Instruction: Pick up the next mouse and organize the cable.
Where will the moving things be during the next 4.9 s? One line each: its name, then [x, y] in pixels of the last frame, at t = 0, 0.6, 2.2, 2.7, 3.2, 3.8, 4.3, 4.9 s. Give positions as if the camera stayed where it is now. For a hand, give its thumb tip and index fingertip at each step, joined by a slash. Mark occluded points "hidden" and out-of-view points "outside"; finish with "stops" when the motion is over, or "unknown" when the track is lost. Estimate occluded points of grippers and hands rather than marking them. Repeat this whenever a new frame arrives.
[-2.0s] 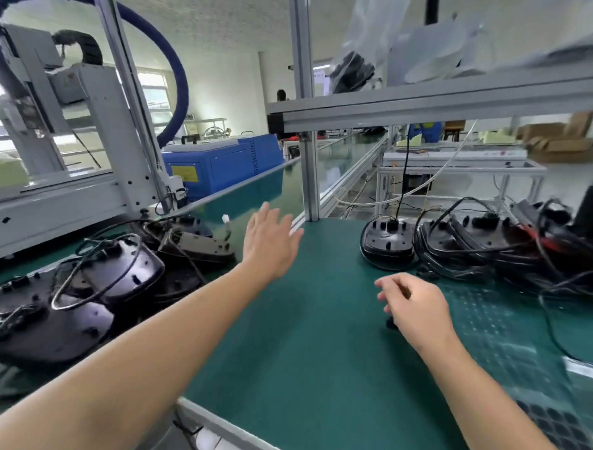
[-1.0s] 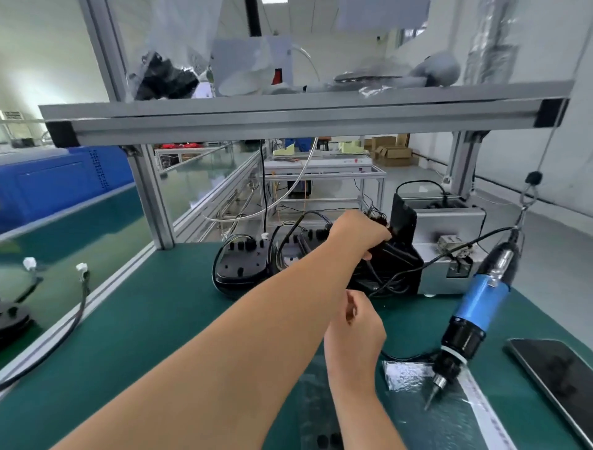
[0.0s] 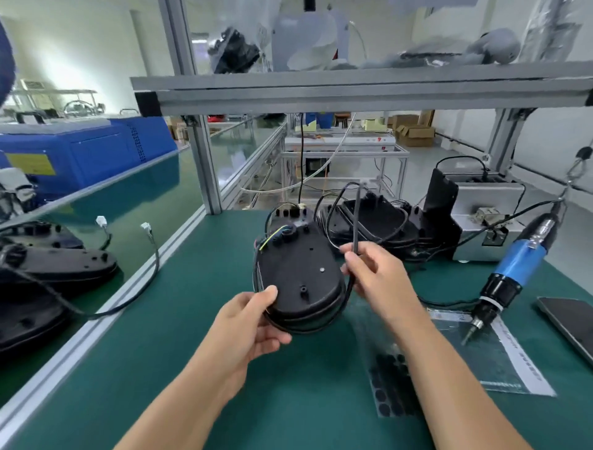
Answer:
black oval mouse base with cable: [299, 274] [305, 366] [318, 387] stops
small black plastic cable clamp: hidden hidden hidden hidden hidden [299, 293] [298, 300] [299, 305]
left hand: [276, 288]/[280, 303] [281, 370]/[276, 374] unknown
right hand: [347, 253]/[337, 251] [316, 332]/[301, 328] unknown

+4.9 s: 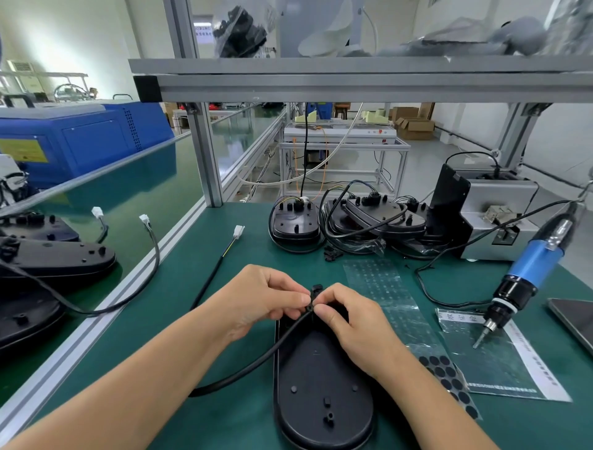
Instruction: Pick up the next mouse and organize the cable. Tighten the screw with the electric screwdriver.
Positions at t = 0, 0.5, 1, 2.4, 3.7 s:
blue and black electric screwdriver: [533, 264] [533, 264] [533, 264] [573, 267] outside
small black plastic cable clamp: [309, 305] [308, 318] [307, 321] hidden hidden
left hand: [309, 302]/[307, 299] [304, 318]/[314, 313] [302, 312]/[308, 310] [402, 286]/[420, 266] [483, 311]/[492, 317]
right hand: [314, 305]/[312, 308] [314, 308]/[310, 313] [348, 277]/[347, 279] [563, 264]/[538, 276] outside/[570, 272]

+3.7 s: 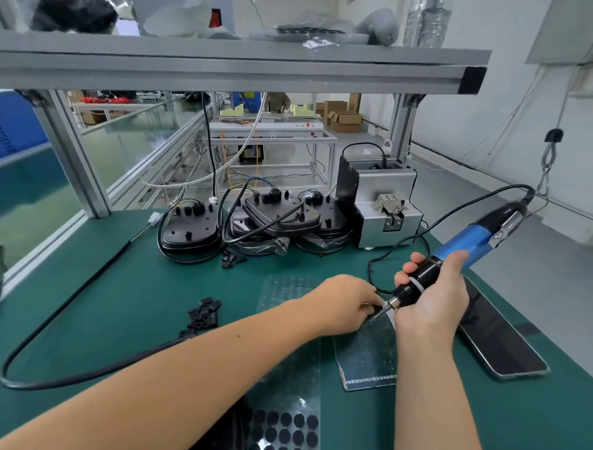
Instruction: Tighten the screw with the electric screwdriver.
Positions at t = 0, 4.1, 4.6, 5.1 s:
blue and black electric screwdriver: [463, 247] hidden hidden outside
left hand: [369, 302]/[380, 305] [168, 345]/[170, 347] [172, 339]/[168, 344] [172, 340]/[164, 345]

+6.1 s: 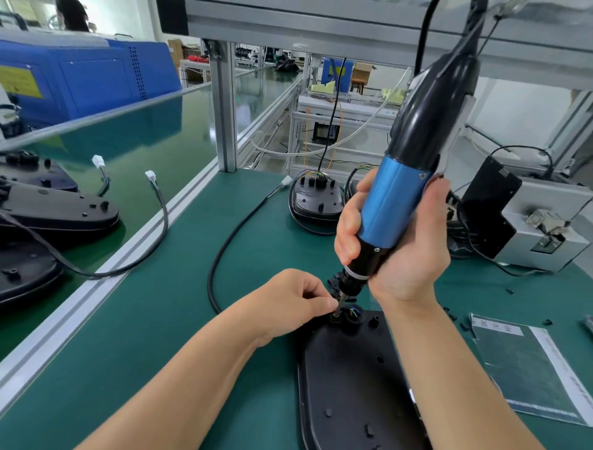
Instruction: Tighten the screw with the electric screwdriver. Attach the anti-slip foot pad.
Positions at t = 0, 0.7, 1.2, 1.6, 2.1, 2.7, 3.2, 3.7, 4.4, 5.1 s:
blue and black electric screwdriver: [391, 204] [386, 203] [470, 192] [560, 256] [581, 273] stops
clear sheet of black round foot pads: [419, 371] [419, 371] [419, 371] [419, 371] [419, 371] [428, 359] [430, 373] [438, 374] [442, 376] [432, 367]
small black plastic cable clamp: [335, 315] [328, 314] [323, 312] stops
left hand: [336, 301]/[332, 310] [333, 300]/[332, 314] [334, 301]/[333, 312] [323, 301]/[326, 307] [346, 275]/[344, 263] outside/[432, 380] [455, 446]/[429, 386] [454, 411]/[444, 391] [453, 415]/[443, 388] [458, 444]/[433, 372]
right hand: [431, 174]/[349, 188] [441, 176]/[344, 194] [536, 165]/[440, 188] outside/[554, 241] [564, 268]/outside [446, 408]/[430, 365] [441, 423]/[439, 395] [450, 400]/[449, 386] [451, 401]/[460, 401] [440, 417]/[430, 379]

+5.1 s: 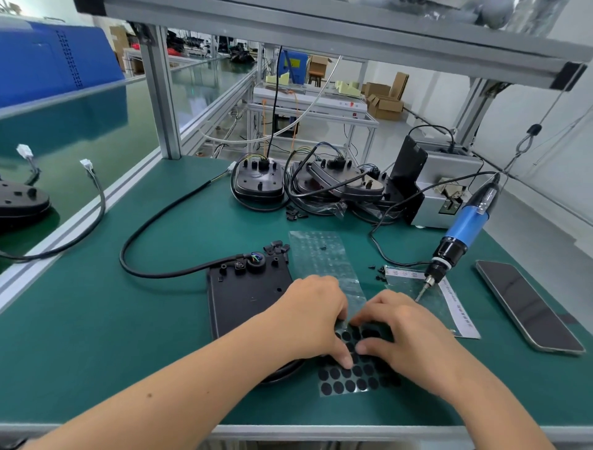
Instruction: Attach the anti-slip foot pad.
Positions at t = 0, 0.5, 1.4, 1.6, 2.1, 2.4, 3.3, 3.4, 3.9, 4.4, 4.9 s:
black oval mouse base with cable: [248, 304] [248, 304] [248, 304] [248, 304] [248, 304] [248, 304] [248, 304] [248, 304] [248, 304] [248, 304] [248, 328]
clear sheet of black round foot pads: [345, 306] [347, 306] [298, 327] stops
left hand: [360, 359]/[348, 311] [359, 358]/[347, 311] [243, 220]/[255, 214] [244, 235]/[254, 232] [246, 239]/[255, 241] [247, 239]/[256, 241] [247, 240]/[255, 247] [246, 240]/[254, 249] [146, 231]/[130, 230] [156, 164]/[173, 153] [215, 221]/[244, 163]
right hand: [348, 343]/[343, 317] [346, 339]/[343, 321] [285, 283]/[289, 290] [274, 281]/[278, 287] [278, 283]/[277, 290] [279, 284]/[277, 290] [286, 283]/[290, 278] [283, 277]/[290, 278] [285, 274]/[291, 281] [286, 235]/[278, 253] [291, 258]/[273, 241]

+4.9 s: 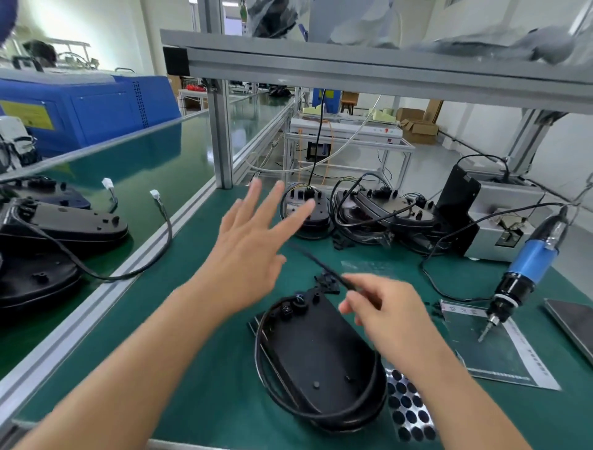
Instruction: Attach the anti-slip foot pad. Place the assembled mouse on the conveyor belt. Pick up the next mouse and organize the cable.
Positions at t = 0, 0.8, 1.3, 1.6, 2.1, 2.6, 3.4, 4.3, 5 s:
black oval mouse base with cable: [320, 360] [285, 300] [102, 216] [33, 191] [32, 193] [63, 194] [108, 195] stops
black oval mouse base with cable: [309, 209] [309, 209] [309, 209] [309, 209] [309, 209] [309, 209] [309, 209] [275, 210] [328, 350]
left hand: [277, 251]/[308, 198] [277, 316]/[254, 277] [92, 212]/[71, 203] [32, 177]/outside outside [30, 175]/[5, 171] [253, 200]/[243, 214] [261, 204]/[272, 210] [319, 341]/[312, 349]
right hand: [350, 290]/[332, 273] [328, 276]/[323, 258] [223, 251]/[208, 257] [219, 269]/[205, 274] [213, 274]/[198, 279] [215, 275]/[199, 281] [309, 219]/[294, 219] [335, 235]/[326, 244] [373, 261]/[354, 244]

